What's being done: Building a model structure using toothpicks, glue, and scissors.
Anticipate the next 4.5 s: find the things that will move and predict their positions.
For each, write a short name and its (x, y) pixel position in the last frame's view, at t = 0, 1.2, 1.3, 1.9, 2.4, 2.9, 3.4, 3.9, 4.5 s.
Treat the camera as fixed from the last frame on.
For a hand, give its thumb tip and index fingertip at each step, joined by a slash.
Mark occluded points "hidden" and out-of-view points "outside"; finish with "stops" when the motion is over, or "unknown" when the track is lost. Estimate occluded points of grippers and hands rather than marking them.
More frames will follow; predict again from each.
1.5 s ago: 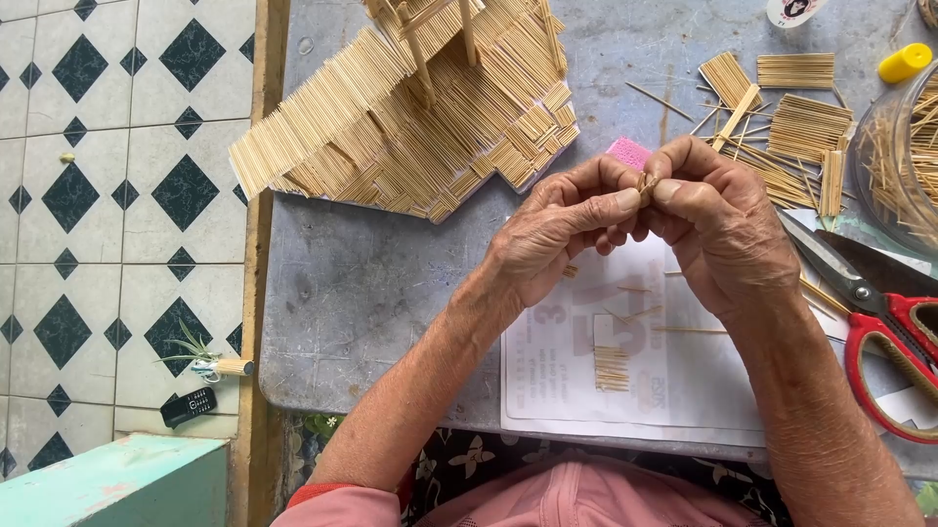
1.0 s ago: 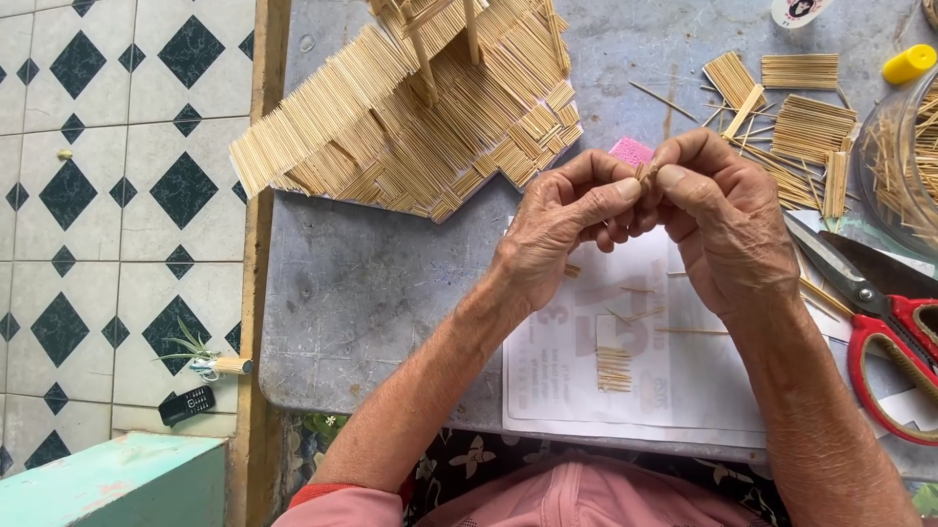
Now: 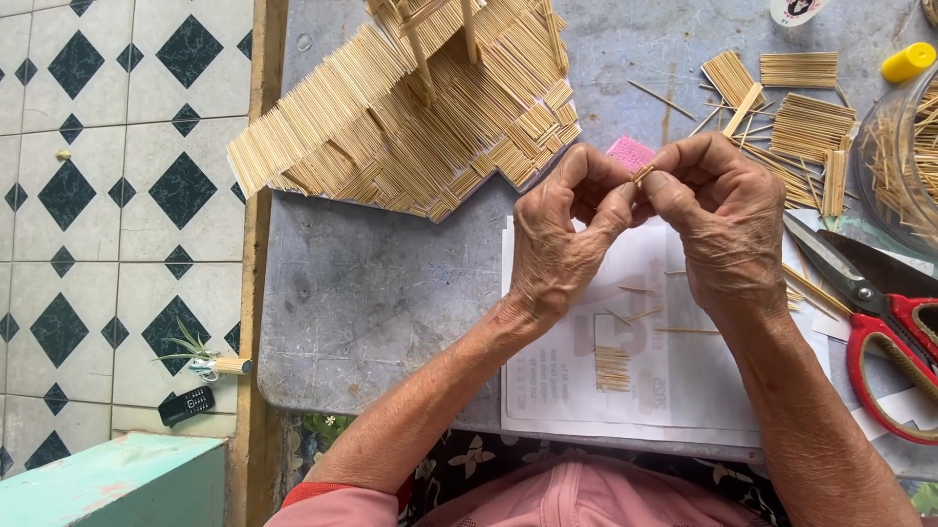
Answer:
left hand: (630, 187)/(626, 197) (641, 178)/(628, 192) (638, 184)/(628, 195) (641, 186)/(632, 196) (642, 187)/(633, 195) (645, 186)/(631, 198) (644, 181)/(639, 185) (647, 172)/(639, 171) (650, 179)/(647, 179)

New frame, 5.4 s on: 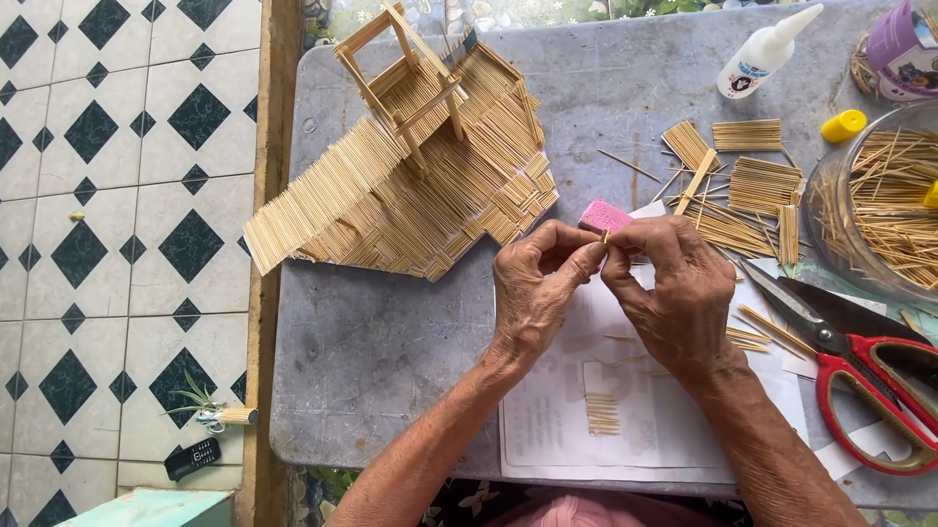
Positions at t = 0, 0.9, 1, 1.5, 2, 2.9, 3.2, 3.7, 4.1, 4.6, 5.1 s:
left hand: (610, 247)/(600, 242) (594, 254)/(593, 255) (593, 251)/(593, 254) (594, 245)/(589, 257) (599, 250)/(598, 250) (599, 250)/(597, 252) (595, 236)/(594, 237) (593, 234)/(594, 235) (595, 235)/(595, 238) (600, 245)/(599, 248) (609, 251)/(604, 249)
right hand: (620, 238)/(615, 241) (611, 245)/(605, 250) (611, 245)/(607, 252) (642, 228)/(644, 228) (661, 217)/(657, 224) (614, 233)/(616, 221) (598, 251)/(606, 245) (585, 267)/(621, 200) (590, 259)/(603, 204) (590, 263)/(603, 216) (611, 244)/(622, 238)

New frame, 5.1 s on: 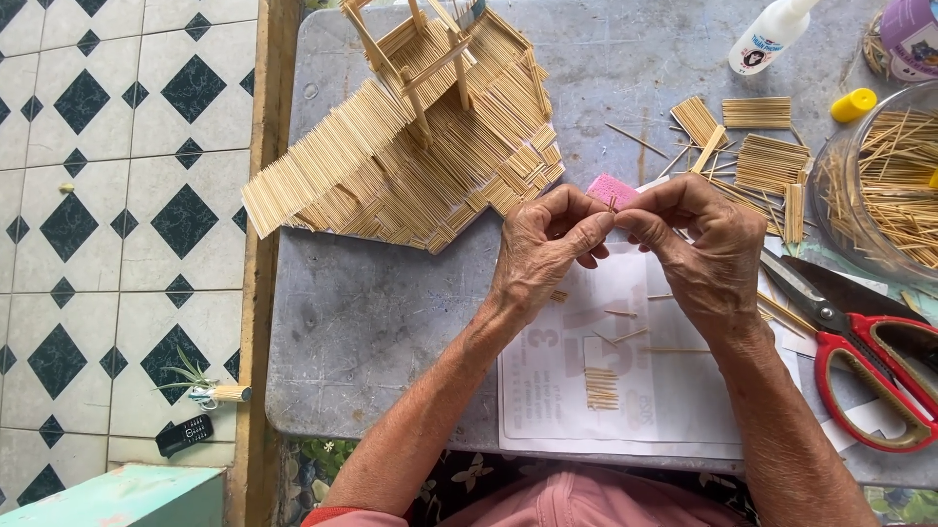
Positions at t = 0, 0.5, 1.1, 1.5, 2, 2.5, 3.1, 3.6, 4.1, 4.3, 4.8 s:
small toothpick piece: (613, 205) (623, 210) (616, 212) (604, 199) (589, 192) (589, 191) (591, 193) (595, 192) stops
pink sanding block: (614, 192) (614, 192) (614, 192) (614, 192) (632, 176) (636, 171) (631, 177) (632, 176) (630, 181) (641, 171) (643, 171)
left hand: (617, 219)/(611, 218) (623, 222)/(616, 231) (618, 223)/(615, 224) (602, 211)/(605, 209) (586, 208)/(590, 212) (588, 205)/(578, 214) (591, 206)/(589, 217) (594, 208)/(591, 212) (597, 211)/(597, 215) (591, 209)/(596, 211) (596, 205)/(593, 218)
right hand: (619, 213)/(630, 207) (648, 188)/(636, 189) (621, 207)/(618, 196) (640, 186)/(648, 173) (631, 196)/(639, 155) (646, 188)/(643, 156) (631, 195)/(643, 166) (631, 194)/(640, 155) (630, 196)/(640, 157) (643, 186)/(652, 148) (648, 186)/(654, 156)

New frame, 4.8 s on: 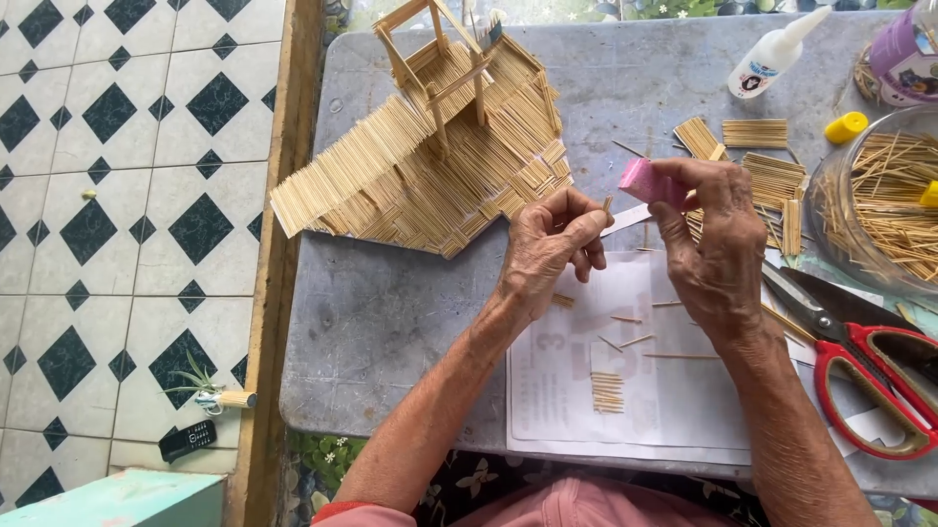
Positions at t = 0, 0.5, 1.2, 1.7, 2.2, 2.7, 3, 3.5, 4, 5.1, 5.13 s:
small toothpick piece: (607, 203) (600, 202) (602, 203) (606, 206) (588, 281) hidden hidden hidden hidden hidden hidden
pink sanding block: (649, 183) (644, 181) (633, 185) (633, 189) (638, 189) (643, 189) (637, 192) (636, 192) (645, 187) (635, 202) (635, 202)
left hand: (605, 216)/(602, 228) (600, 212)/(594, 225) (600, 218)/(604, 222) (605, 223)/(606, 227) (564, 279)/(562, 286) (546, 287)/(546, 294) (550, 293)/(556, 294) (626, 302)/(622, 302) (625, 280)/(632, 282) (598, 211)/(601, 205) (597, 212)/(601, 205)
right hand: (654, 198)/(660, 170) (649, 195)/(654, 166) (641, 201)/(639, 165) (639, 201)/(638, 169) (640, 205)/(646, 173) (646, 207)/(651, 172) (639, 209)/(645, 177) (642, 212)/(642, 178) (647, 202)/(655, 174) (627, 313)/(648, 308) (629, 314)/(648, 309)

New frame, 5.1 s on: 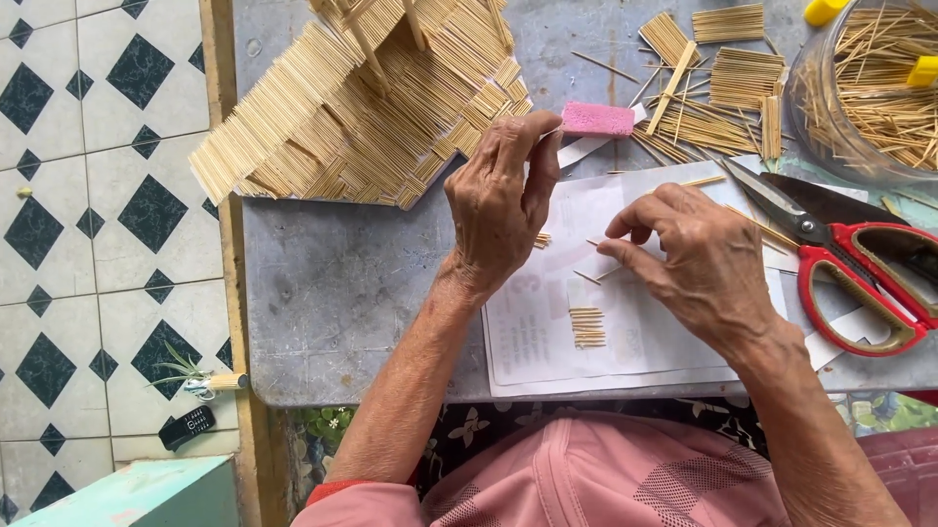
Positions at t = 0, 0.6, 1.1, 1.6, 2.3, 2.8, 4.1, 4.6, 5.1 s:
right hand: (600, 245)/(620, 237) outside (756, 64)/(756, 62) (596, 280)/(607, 268) (644, 238)/(649, 238) (742, 228)/(744, 223) (713, 245)/(716, 234) (714, 251)/(718, 244) (683, 277)/(687, 262)

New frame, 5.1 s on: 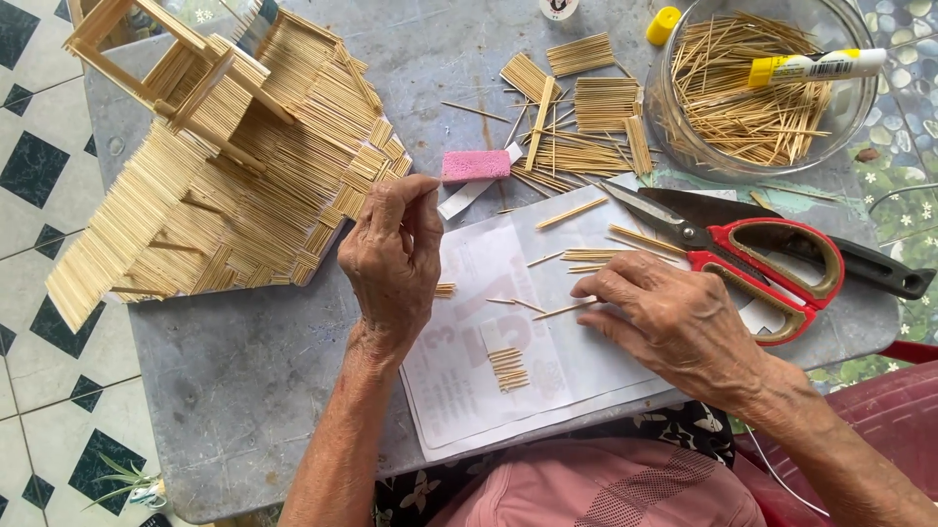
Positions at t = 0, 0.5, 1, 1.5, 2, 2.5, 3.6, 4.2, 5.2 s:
short cut toothpick: (528, 306) (537, 303) (546, 300) (523, 302) hidden hidden hidden (501, 268) (501, 268)
full-length toothpick: (567, 309) (553, 299) (538, 296) hidden hidden hidden hidden (567, 290) (567, 290)
left hand: (427, 187)/(433, 187) (425, 191)/(432, 194) (425, 191)/(431, 194) (417, 191)/(426, 196) (419, 191)/(425, 195) (412, 190)/(416, 188) (395, 180)/(400, 174) (415, 180)/(419, 172) (396, 167)/(397, 164)
right hand: (581, 311)/(582, 296) (592, 287)/(597, 290) (556, 297)/(561, 295) (526, 297)/(538, 290) (510, 311)/(507, 310) (511, 303)/(491, 300) (450, 256)/(447, 253) unknown

